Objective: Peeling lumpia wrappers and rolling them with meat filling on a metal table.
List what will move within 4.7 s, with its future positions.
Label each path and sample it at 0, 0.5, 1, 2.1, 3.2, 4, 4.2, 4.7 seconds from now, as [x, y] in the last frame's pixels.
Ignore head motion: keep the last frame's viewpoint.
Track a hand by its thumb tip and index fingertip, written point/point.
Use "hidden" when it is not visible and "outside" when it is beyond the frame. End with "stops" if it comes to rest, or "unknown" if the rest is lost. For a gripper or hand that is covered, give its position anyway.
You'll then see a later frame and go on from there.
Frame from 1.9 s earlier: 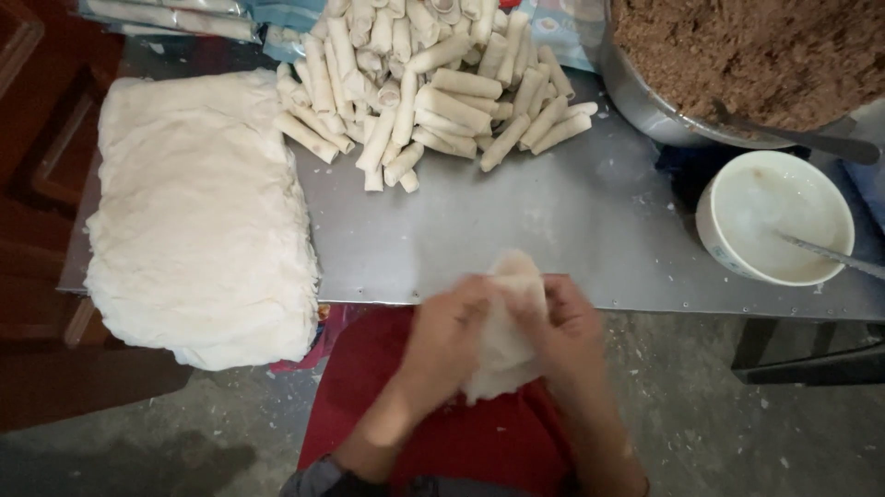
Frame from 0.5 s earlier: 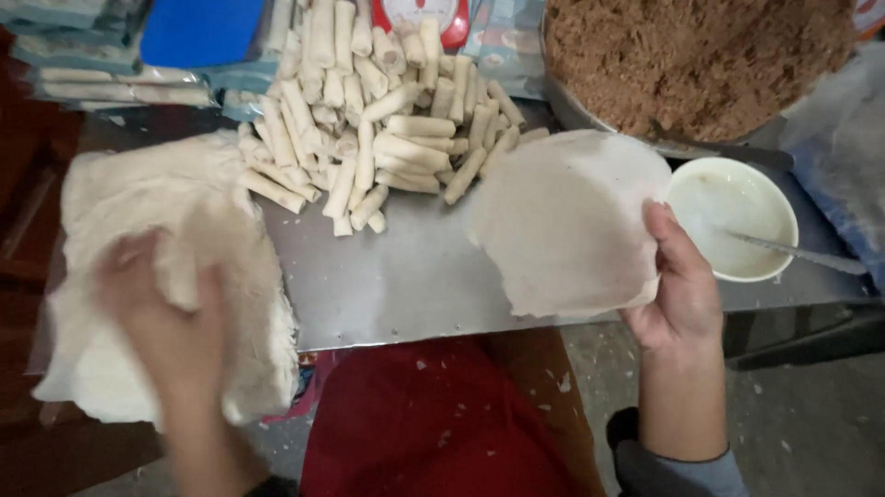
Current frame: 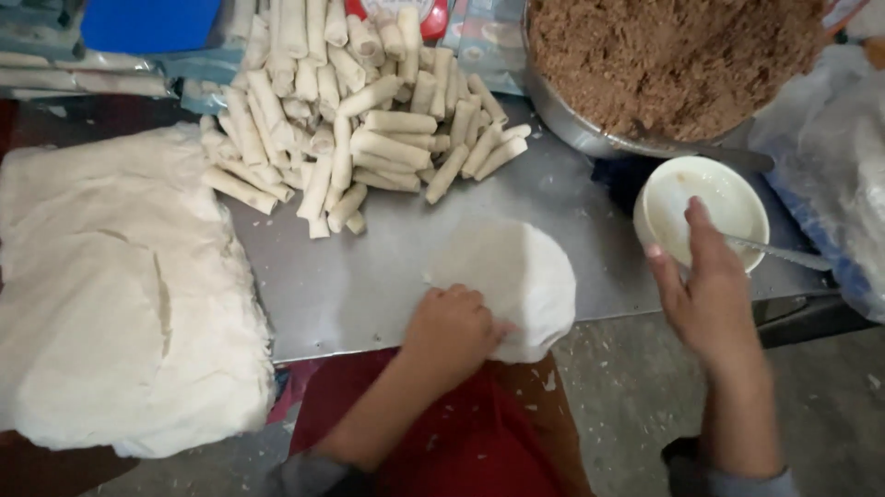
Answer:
thin lumpia wrapper: [503, 287] [484, 273] [484, 273] [484, 273] [484, 273] [484, 273] [482, 281] [481, 262]
metal fork: [702, 148] [702, 148] [702, 148] [696, 129] [584, 291] [556, 262] [712, 129] [710, 156]
left hand: [512, 327]/[475, 333] [454, 272]/[449, 240] [491, 314]/[450, 246] [495, 320]/[450, 241] [498, 329]/[493, 256] [471, 328]/[488, 287] [475, 322]/[472, 325] [485, 300]/[484, 304]
right hand: [654, 253]/[693, 202] [677, 228]/[714, 186] [504, 210]/[491, 193] [737, 177]/[682, 132] [625, 282]/[605, 288] [590, 270]/[572, 260] [773, 193]/[755, 167] [514, 299]/[509, 296]

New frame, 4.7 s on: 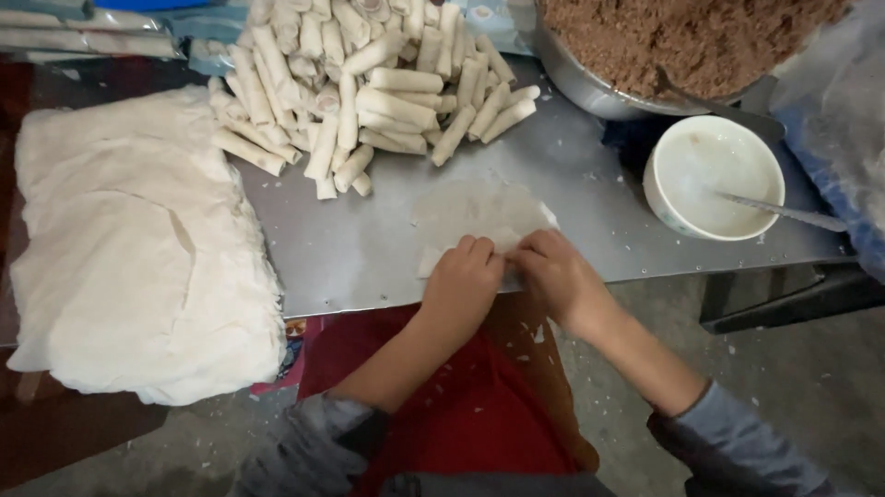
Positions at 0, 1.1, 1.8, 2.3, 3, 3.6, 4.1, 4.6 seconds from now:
thin lumpia wrapper: [487, 229] [499, 221] [504, 219] [499, 212] [517, 179] [495, 164] outside outside
thin lumpia wrapper: [124, 271] [124, 271] [124, 271] [124, 271] [124, 271] [124, 271] [124, 271] [166, 249]
left hand: [490, 267]/[490, 271] [486, 254]/[494, 253] [491, 219]/[499, 213] [489, 223]/[491, 216] [487, 181]/[503, 157] [493, 147]/[492, 159] outside [221, 243]/[149, 212]
right hand: [520, 266]/[515, 264] [521, 259]/[506, 248] [516, 223]/[514, 222] [507, 218]/[505, 215] [535, 153]/[528, 157] [504, 182]/[505, 158] [520, 160]/[512, 156] [520, 167]/[512, 165]

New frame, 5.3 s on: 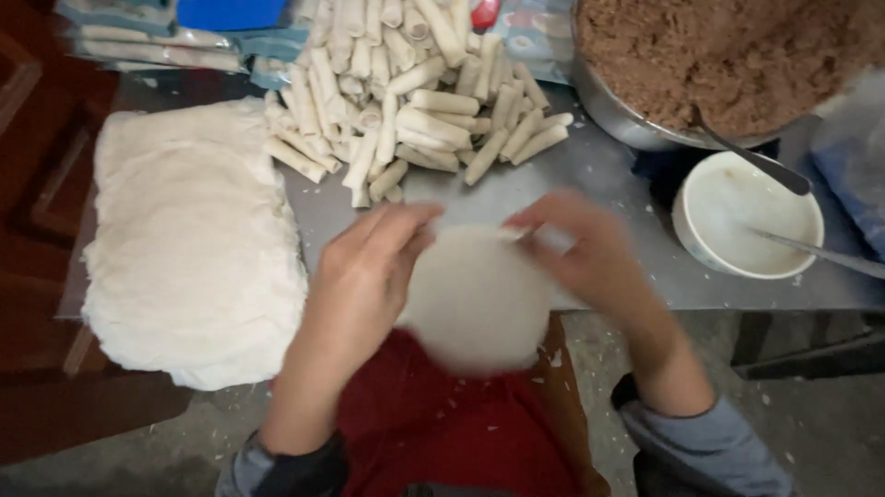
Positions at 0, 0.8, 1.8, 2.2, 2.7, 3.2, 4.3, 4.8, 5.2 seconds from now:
thin lumpia wrapper: [477, 297] [524, 262] [524, 262] [524, 262] [524, 262] [524, 262] [530, 249] [533, 242] [534, 238]
metal fork: [747, 155] [747, 155] [851, 104] [811, 131] [620, 286] [657, 193] [732, 157] stops
left hand: [431, 235]/[436, 213] [534, 315]/[496, 240] [536, 306]/[487, 224] [535, 306]/[487, 227] [538, 329]/[498, 237] [525, 324]/[535, 296] [496, 293]/[497, 296] [517, 289]/[526, 281] [514, 283]/[527, 275]
right hand: [517, 237]/[513, 231] [604, 227]/[612, 203] outside [851, 159]/[811, 127] [669, 298]/[652, 292] [718, 223]/[698, 204] [559, 317]/[553, 285] [551, 297]/[529, 281] [540, 271]/[538, 265]

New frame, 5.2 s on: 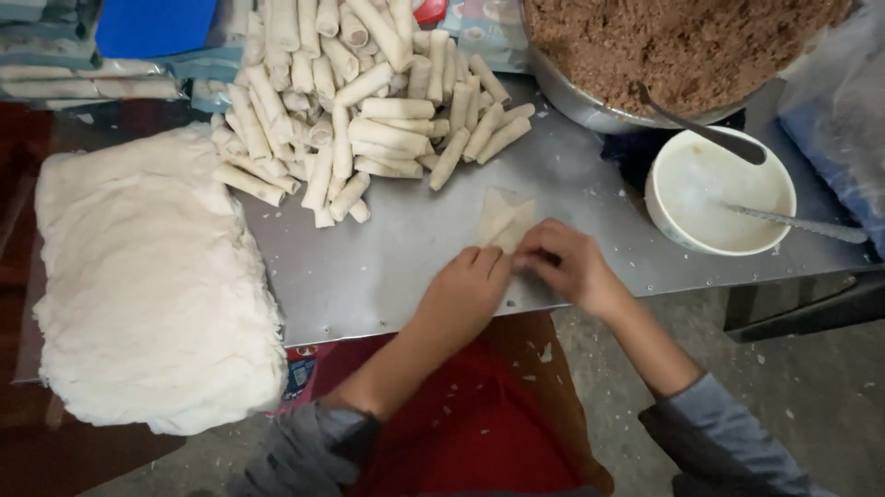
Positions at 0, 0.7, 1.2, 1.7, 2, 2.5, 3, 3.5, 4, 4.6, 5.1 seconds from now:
thin lumpia wrapper: [505, 229] [503, 221] [507, 201] [493, 181] [500, 168] hidden hidden hidden hidden hidden hidden
left hand: [493, 275]/[504, 267] [483, 226]/[492, 223] [494, 218]/[500, 213] [493, 160]/[493, 185] [466, 178]/[481, 175] [289, 93]/[272, 67] [255, 295]/[209, 263] [211, 290]/[196, 280] [201, 275]/[196, 273] [211, 290]/[208, 283] [210, 284]/[207, 284]
right hand: [516, 262]/[514, 256] [511, 224]/[509, 225] [508, 194]/[517, 206] [504, 192]/[496, 173] [509, 191]/[525, 155] [522, 174]/[522, 163] [526, 166]/[519, 170] [526, 163]/[515, 173] [524, 163]/[515, 173] stops

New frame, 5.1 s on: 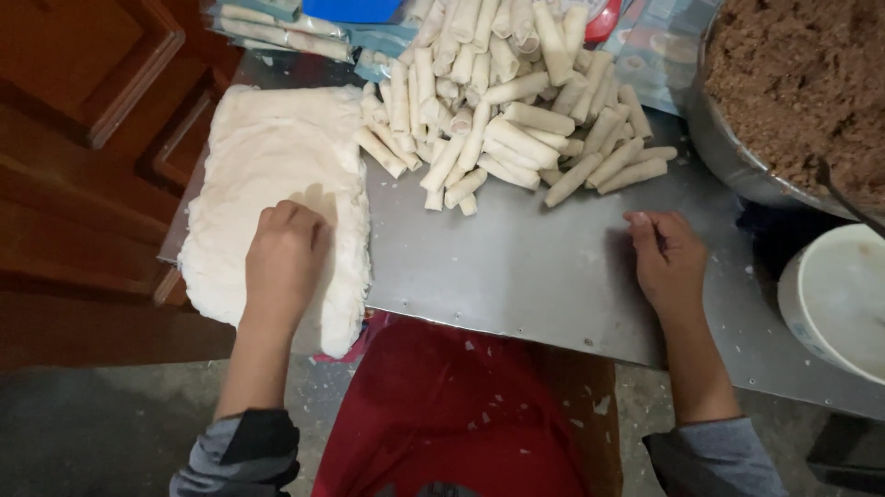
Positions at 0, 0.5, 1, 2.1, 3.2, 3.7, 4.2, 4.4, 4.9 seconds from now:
thin lumpia wrapper: hidden hidden hidden hidden [360, 281] [455, 298] [446, 312] [477, 339] [456, 311]
small bunch of lumpia wrappers: hidden hidden hidden [290, 220] [340, 262] [512, 290] [506, 301] [515, 316] [555, 312]
left hand: [320, 232]/[318, 231] [306, 213]/[302, 216] [300, 209]/[293, 210] [305, 186]/[284, 173] [327, 348]/[352, 305] [556, 338]/[549, 332] [540, 349]/[544, 343] [508, 326]/[515, 325] [420, 269]/[446, 273]
right hand: [640, 210]/[629, 219] [639, 211]/[626, 217] [639, 212]/[627, 217] [644, 215]/[632, 220] [623, 261]/[593, 271] [568, 344]/[565, 343] [531, 360]/[545, 340] [561, 345]/[567, 354] [640, 330]/[619, 294]

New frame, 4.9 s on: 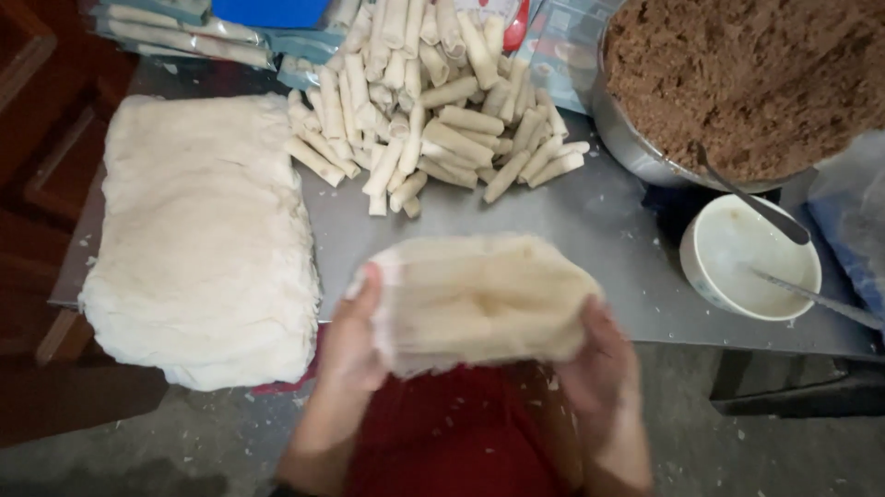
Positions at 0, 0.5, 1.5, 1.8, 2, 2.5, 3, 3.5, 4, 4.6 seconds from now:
thin lumpia wrapper: [422, 306] [384, 362] [543, 271] [536, 264] [536, 264] [536, 264] [541, 271] stops
small bunch of lumpia wrappers: [505, 300] [705, 227] [288, 227] stops
metal fork: [750, 200] [750, 200] [750, 200] [750, 200] [750, 200] [750, 200] [854, 111] [801, 115] [630, 317] [751, 169]
left hand: [375, 273]/[400, 274] [398, 345]/[417, 348] [550, 309]/[531, 290] [537, 317]/[523, 259] [537, 316]/[524, 258] [498, 262]/[496, 212] [513, 282]/[503, 258] [523, 293]/[501, 242] [544, 339]/[516, 248] [517, 311]/[541, 305]
right hand: [587, 300]/[563, 271] [650, 295]/[621, 280] [691, 279]/[718, 239] [595, 243]/[601, 231] [586, 194]/[588, 184] [581, 203]/[570, 196] outside [845, 158]/[813, 113] [665, 315]/[649, 325] [800, 207]/[771, 173]

